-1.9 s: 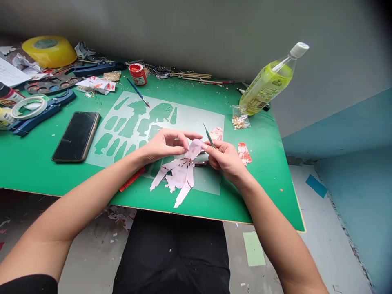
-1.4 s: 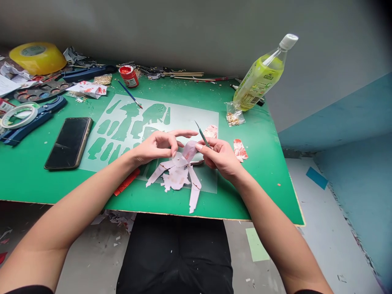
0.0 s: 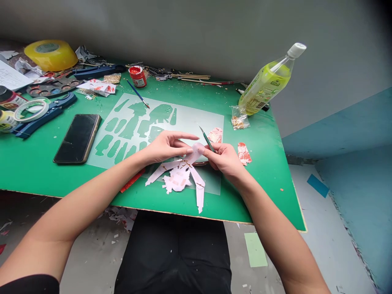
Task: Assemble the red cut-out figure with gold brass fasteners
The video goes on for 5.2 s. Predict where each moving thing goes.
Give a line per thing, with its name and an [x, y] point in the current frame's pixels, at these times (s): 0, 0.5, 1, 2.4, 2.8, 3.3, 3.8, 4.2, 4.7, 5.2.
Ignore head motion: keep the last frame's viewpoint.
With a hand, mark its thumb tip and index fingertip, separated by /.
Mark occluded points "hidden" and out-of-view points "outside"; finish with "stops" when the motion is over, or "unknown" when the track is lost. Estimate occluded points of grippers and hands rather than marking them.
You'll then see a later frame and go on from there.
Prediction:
red jointed paper figure with white back: [183, 167] [182, 166] [182, 166] [177, 173] [180, 171] [181, 171] [179, 171] [180, 171] [181, 170] [174, 172]
green craft knife: [208, 142] [209, 139] [210, 140] [205, 144] [202, 152] [202, 152] [201, 153] [201, 154] [203, 149] [205, 143]
left hand: [194, 152]/[197, 139] [194, 151]/[197, 138] [194, 150]/[197, 139] [193, 153]/[193, 152] [195, 153]/[194, 151] [194, 154]/[194, 152] [194, 154]/[194, 152] [193, 155]/[193, 154] [188, 153]/[186, 153] [192, 153]/[197, 137]
right hand: [195, 146]/[198, 157] [200, 146]/[198, 150] [200, 148]/[196, 148] [193, 151]/[195, 156] [188, 159]/[194, 167] [188, 157]/[188, 164] [188, 157]/[193, 167] [188, 158]/[197, 168] [194, 151]/[192, 164] [197, 148]/[192, 153]

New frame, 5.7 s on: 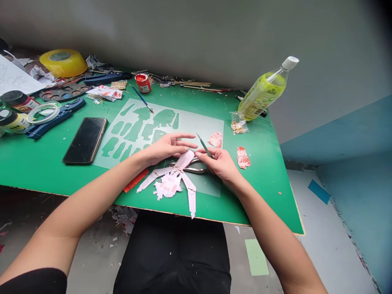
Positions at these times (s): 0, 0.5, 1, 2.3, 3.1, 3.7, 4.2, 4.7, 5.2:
red jointed paper figure with white back: [175, 172] [177, 170] [181, 167] [181, 168] [181, 164] [183, 156] [190, 142] [194, 137] [194, 136]
green craft knife: [206, 149] [204, 148] [209, 144] [209, 145] [216, 139] [216, 137] [213, 145] [212, 144] [210, 144]
left hand: [191, 150]/[196, 138] [193, 151]/[197, 140] [195, 151]/[196, 151] [194, 151]/[195, 151] [192, 147]/[190, 147] [195, 135]/[192, 136] [184, 154]/[191, 155] [190, 148]/[180, 159] [198, 153]/[196, 155]
right hand: [195, 153]/[193, 156] [194, 154]/[194, 159] [198, 149]/[202, 158] [199, 149]/[198, 155] [207, 143]/[204, 145] [209, 141]/[204, 144] [208, 146]/[207, 158] [202, 147]/[201, 155] [199, 147]/[195, 152]

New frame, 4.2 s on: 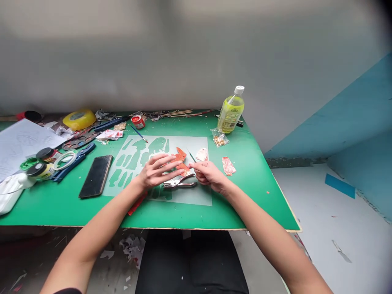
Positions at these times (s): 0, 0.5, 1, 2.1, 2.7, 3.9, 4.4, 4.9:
red jointed paper figure with white back: [178, 161] [180, 156] [180, 156] [174, 152] [173, 151] stops
green craft knife: [194, 160] [195, 159] [193, 160] [191, 160] [187, 166] [198, 155] [192, 166] [191, 166]
left hand: [175, 172]/[181, 172] [177, 166]/[172, 176] [184, 169]/[186, 171] [176, 162]/[175, 163] [176, 162]/[176, 163] [175, 162]/[176, 162] [176, 163]/[177, 166] [177, 164]/[177, 168]
right hand: [188, 162]/[193, 172] [187, 164]/[189, 170] [184, 164]/[184, 169] [191, 158]/[192, 172] [186, 163]/[190, 177] [195, 158]/[195, 163] [194, 167]/[192, 165] [193, 167]/[192, 165]

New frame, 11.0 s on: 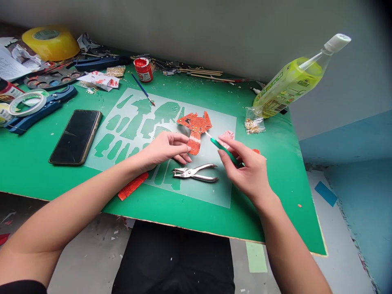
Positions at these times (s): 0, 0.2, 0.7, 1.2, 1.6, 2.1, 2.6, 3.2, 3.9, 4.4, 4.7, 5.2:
green craft knife: [222, 147] [233, 155] [252, 166] [232, 176] [229, 178] [225, 178] [224, 179] [222, 178] [215, 183] [213, 182] [213, 182] [221, 179]
right hand: [222, 152]/[217, 143] [233, 149]/[223, 141] [226, 159]/[217, 158] [215, 169]/[208, 173] [214, 171]/[207, 175] [213, 171]/[205, 176] [211, 171]/[205, 176] [210, 168]/[202, 171] [203, 170]/[198, 174] [202, 169]/[197, 170] [201, 170]/[197, 171] [205, 169]/[199, 171]

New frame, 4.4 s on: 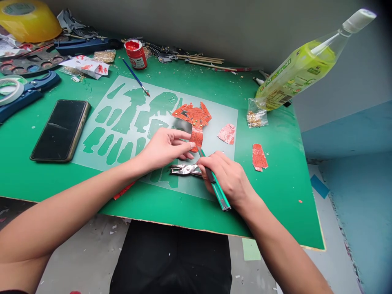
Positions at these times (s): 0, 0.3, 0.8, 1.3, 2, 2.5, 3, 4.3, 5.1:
red jointed paper figure with white back: [195, 122] [195, 121] [196, 122] [196, 123] [196, 123] [200, 129] [201, 127] [200, 126] [201, 130]
green craft knife: [214, 180] [214, 179] [222, 176] [225, 175] [228, 174] [241, 160] [241, 163] [247, 149] [213, 157]
left hand: [201, 146]/[196, 140] [201, 146]/[196, 142] [201, 145]/[197, 142] [200, 146]/[197, 142] [198, 145]/[197, 142] [198, 152]/[199, 149] [200, 148]/[201, 144] [199, 146]/[201, 144] [203, 153]/[205, 153]
right hand: [201, 166]/[197, 167] [201, 167]/[196, 168] [205, 165]/[199, 168] [209, 164]/[201, 165] [210, 163]/[202, 158] [217, 158]/[213, 159] [217, 159]/[213, 159] [230, 145]/[224, 149] [203, 157]/[198, 154]

